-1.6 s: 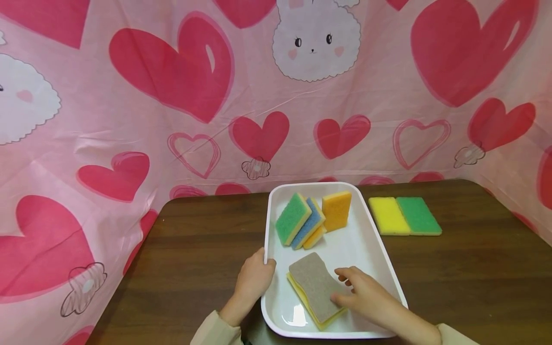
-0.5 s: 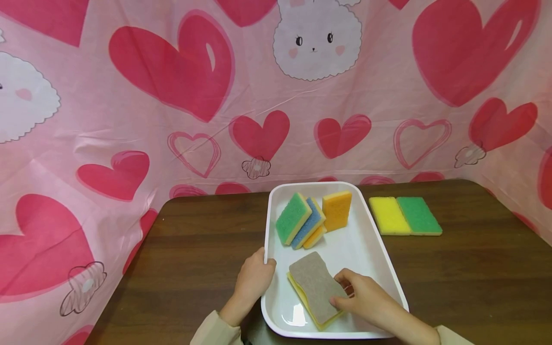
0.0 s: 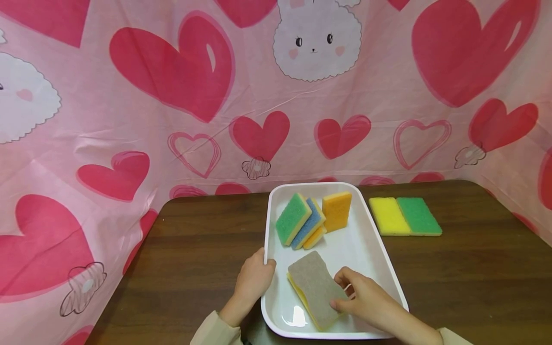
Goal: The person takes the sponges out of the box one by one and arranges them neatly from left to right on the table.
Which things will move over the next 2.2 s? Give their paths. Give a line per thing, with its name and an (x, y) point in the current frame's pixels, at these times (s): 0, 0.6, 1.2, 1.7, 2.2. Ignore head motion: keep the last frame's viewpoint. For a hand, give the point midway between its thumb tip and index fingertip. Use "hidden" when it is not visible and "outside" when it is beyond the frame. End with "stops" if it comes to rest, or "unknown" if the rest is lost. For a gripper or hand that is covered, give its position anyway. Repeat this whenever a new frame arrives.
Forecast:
gray-topped sponge: (318, 288) (319, 290) (319, 292) (322, 284) (332, 264)
right hand: (335, 301) (338, 304) (339, 303) (343, 294) (354, 274)

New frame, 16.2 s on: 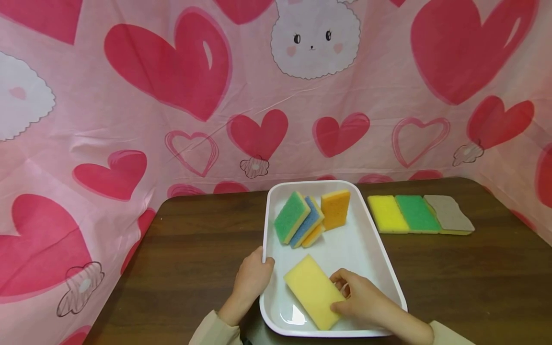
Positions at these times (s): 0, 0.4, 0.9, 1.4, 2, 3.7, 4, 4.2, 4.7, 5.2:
pale yellow sponge: (315, 291) (314, 291) (320, 288) (337, 273) (368, 253) (412, 247) (410, 250) (409, 252) stops
right hand: (331, 301) (332, 298) (339, 293) (356, 279) (388, 259) (433, 256) (431, 259) unknown

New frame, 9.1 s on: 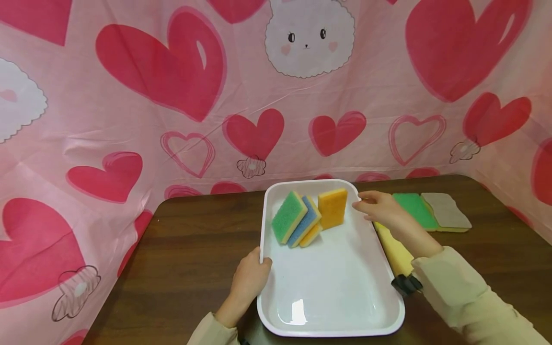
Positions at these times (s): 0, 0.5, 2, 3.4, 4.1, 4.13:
orange sponge: (332, 208) (332, 208) (332, 213) (341, 200) (354, 194) (355, 194)
right hand: (358, 200) (349, 203) (343, 215) (352, 202) (366, 193) (366, 193)

